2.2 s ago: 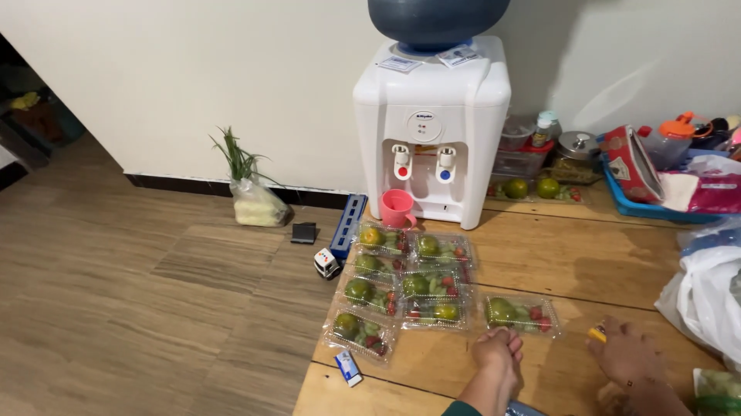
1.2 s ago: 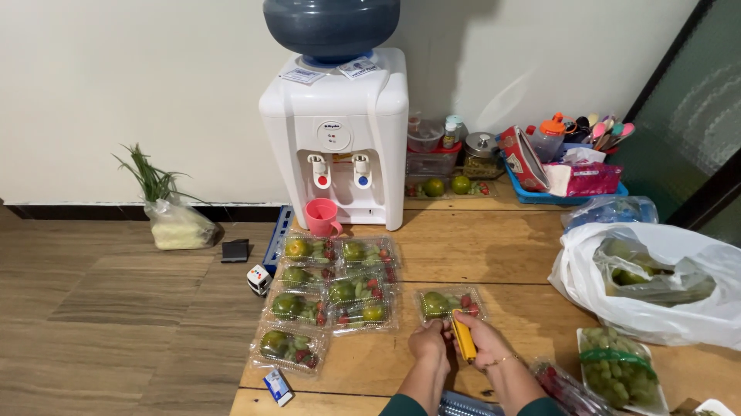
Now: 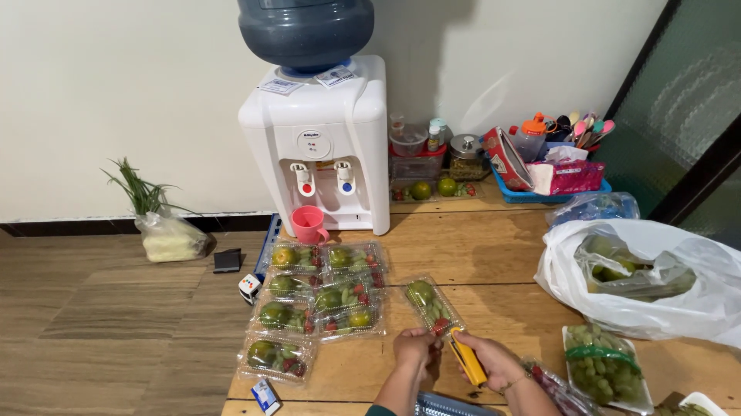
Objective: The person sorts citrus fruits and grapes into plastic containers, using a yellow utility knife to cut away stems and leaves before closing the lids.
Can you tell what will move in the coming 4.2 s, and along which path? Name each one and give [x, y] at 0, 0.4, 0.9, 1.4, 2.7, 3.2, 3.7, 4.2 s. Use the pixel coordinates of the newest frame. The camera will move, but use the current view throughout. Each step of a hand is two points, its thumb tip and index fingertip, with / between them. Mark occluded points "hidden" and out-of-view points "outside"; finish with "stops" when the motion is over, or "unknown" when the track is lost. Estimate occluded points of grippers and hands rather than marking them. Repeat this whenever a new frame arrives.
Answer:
yellow stapler: [468, 358] [460, 346] [466, 350] [497, 320] [476, 349] [476, 345] [512, 339] [482, 330]
clear plastic fruit container: [432, 307] [433, 305] [431, 308] [449, 310] [466, 296] [465, 297] [464, 309] [436, 322]
left hand: [433, 334]/[427, 329] [432, 331]/[427, 328] [435, 333]/[430, 331] [417, 299]/[417, 306] [458, 321]/[459, 326] [459, 321]/[459, 325] [445, 321]/[443, 330] [427, 330]/[415, 318]
right hand: [456, 332]/[456, 350] [449, 323]/[443, 338] [451, 325]/[451, 338] [485, 298]/[490, 317] [474, 324]/[466, 337] [473, 319]/[466, 331] [489, 321]/[490, 328] [461, 316]/[455, 316]

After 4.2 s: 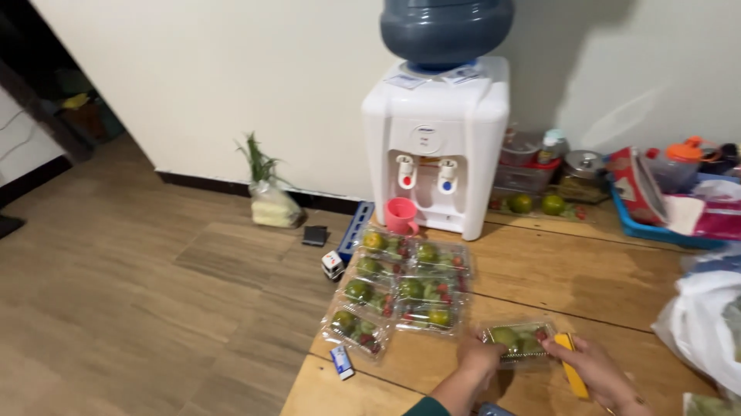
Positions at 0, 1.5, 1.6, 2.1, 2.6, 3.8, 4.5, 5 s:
yellow stapler: [571, 364] [548, 261] [553, 272] [515, 229] [526, 237] [596, 352] [553, 334] [544, 336]
clear plastic fruit container: [518, 341] [384, 255] stops
clear plastic fruit container: [513, 203] [513, 203] [513, 203] [513, 203] [513, 203] [540, 341] [526, 335] [526, 324]
clear plastic fruit container: [562, 207] [562, 207] [562, 207] [562, 207] [560, 214] [608, 317] [616, 321] [616, 321]
left hand: [505, 346]/[493, 331] [462, 267]/[457, 256] [508, 312]/[508, 303] [510, 328]/[499, 300] [518, 325]/[508, 296] [518, 312]/[522, 306] [529, 358]/[535, 364] [515, 338]/[519, 339]
right hand: [548, 343]/[540, 341] [530, 266]/[546, 264] [545, 276]/[560, 260] [510, 234]/[521, 207] [527, 247]/[528, 229] [579, 350]/[597, 333] [538, 334]/[551, 315] [530, 332]/[550, 317]

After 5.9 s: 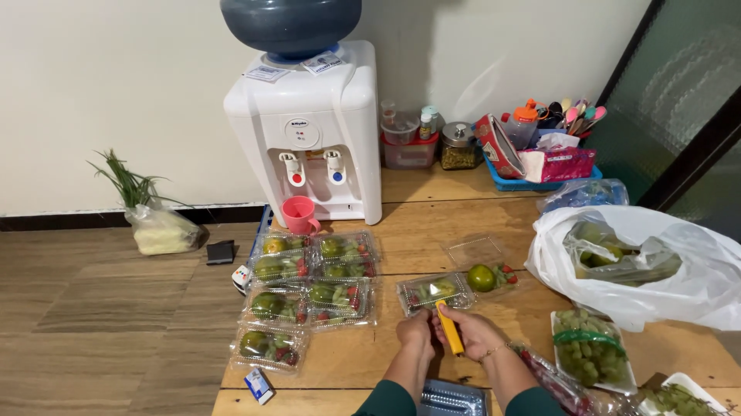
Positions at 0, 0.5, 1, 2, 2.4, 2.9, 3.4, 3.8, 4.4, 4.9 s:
yellow stapler: [450, 329] [452, 323] [450, 320] [445, 327] [445, 338] [468, 319] [457, 318] [456, 322] [453, 318] [464, 324]
clear plastic fruit container: [434, 292] [433, 290] [435, 292] [435, 293] [437, 302] [422, 283] [422, 278] [423, 277] [423, 278] [429, 283]
left hand: [428, 308]/[434, 313] [428, 306]/[432, 309] [430, 308]/[434, 309] [439, 295]/[445, 313] [441, 304]/[448, 311] [411, 289]/[418, 296] [429, 302]/[423, 305] [429, 301]/[423, 306] [430, 302]/[423, 307] [427, 295]/[419, 305]
right hand: [442, 305]/[436, 316] [446, 297]/[437, 311] [444, 298]/[438, 311] [442, 302]/[437, 314] [445, 309]/[436, 317] [463, 300]/[455, 306] [453, 297]/[445, 303] [451, 300]/[442, 317] [447, 297]/[442, 310] [454, 301]/[454, 317]

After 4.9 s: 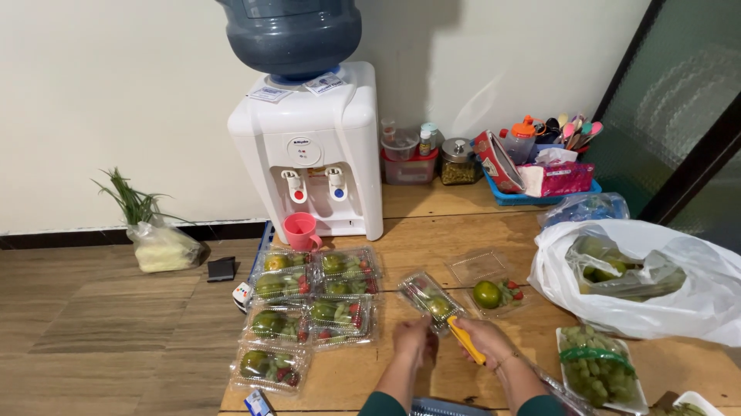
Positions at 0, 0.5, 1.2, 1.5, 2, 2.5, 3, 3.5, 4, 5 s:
yellow stapler: [467, 341] [468, 347] [476, 335] [464, 332] [483, 343] [467, 356] [476, 352] [476, 355] [469, 362] [464, 322]
clear plastic fruit container: [431, 299] [432, 301] [436, 308] [429, 308] [445, 306] [447, 301] [448, 301] [447, 304] [446, 307] [428, 349]
left hand: [428, 311]/[420, 321] [453, 318]/[461, 329] [414, 283]/[395, 273] [409, 300]/[400, 305] [436, 324]/[428, 327] [443, 328]/[433, 325] [444, 324]/[437, 325] [446, 323]/[452, 334] [462, 326]/[468, 339] [405, 357]/[405, 366]
right hand: [455, 317]/[455, 333] [459, 324]/[456, 339] [473, 313]/[462, 328] [465, 310]/[455, 322] [482, 320]/[473, 331] [465, 333]/[454, 342] [475, 327]/[467, 339] [473, 331]/[467, 341] [468, 335]/[461, 341] [451, 338]/[465, 328]

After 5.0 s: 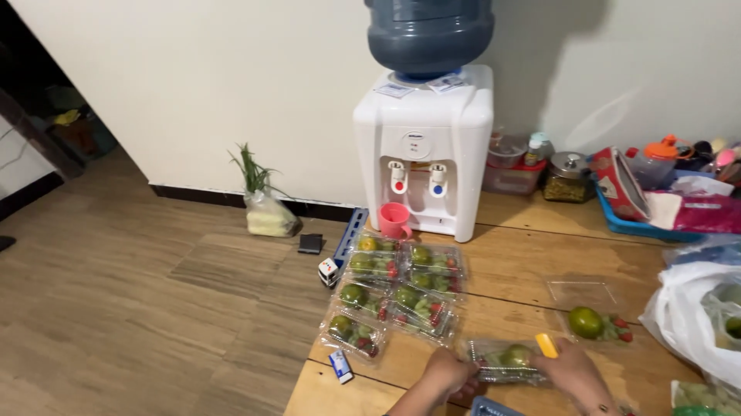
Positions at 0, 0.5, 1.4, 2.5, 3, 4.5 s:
yellow stapler: [546, 346] [391, 296] [412, 317] [540, 296] [568, 311] [600, 359]
clear plastic fruit container: [506, 361] [357, 297] stops
clear plastic fruit container: [595, 324] [595, 324] [595, 324] [585, 309] [549, 332] [513, 351]
left hand: [477, 364]/[475, 372] [333, 301]/[334, 304] [364, 330]/[331, 296] [368, 322]/[339, 286] [468, 332]/[465, 310] [471, 341]/[488, 358]
right hand: [529, 358]/[545, 352] [379, 310]/[390, 300] [408, 320]/[422, 296] [535, 304]/[554, 285] [542, 314]/[558, 320] [528, 353]/[511, 328]

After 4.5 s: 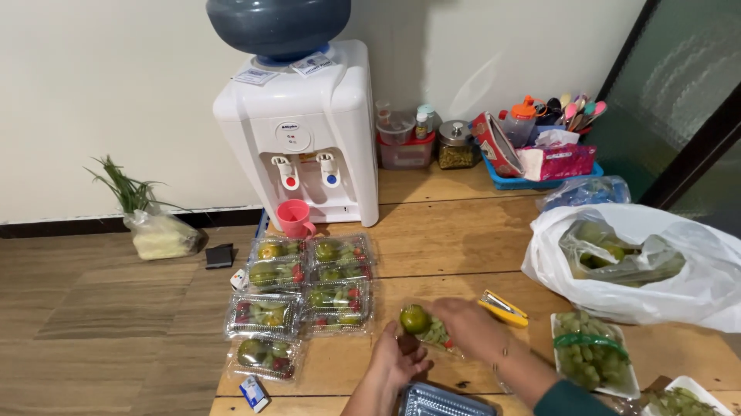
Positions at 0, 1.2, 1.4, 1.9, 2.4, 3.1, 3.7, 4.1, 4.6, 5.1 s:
yellow stapler: [504, 309] [504, 309] [485, 306] [478, 351] [463, 337] [456, 338] [454, 340] [471, 352] [474, 345] [467, 340]
clear plastic fruit container: [428, 326] [436, 311] [438, 309] [441, 307] [444, 305] [445, 304] [445, 305] [432, 299] stops
left hand: [398, 322]/[417, 333] [428, 323]/[429, 326] [425, 323]/[427, 323] [430, 322]/[431, 324] [435, 319]/[440, 321] [446, 309]/[451, 326] [451, 307]/[456, 316] [407, 302]/[416, 311] [443, 324]/[442, 329] [435, 328]/[439, 331]
right hand: [445, 322]/[427, 302] [438, 322]/[425, 308] [473, 309]/[484, 286] [471, 335]/[474, 347] [462, 315]/[451, 336] [455, 319]/[450, 329] [456, 317]/[446, 321] [463, 333]/[464, 356] [468, 324]/[467, 347] [459, 321]/[459, 340]

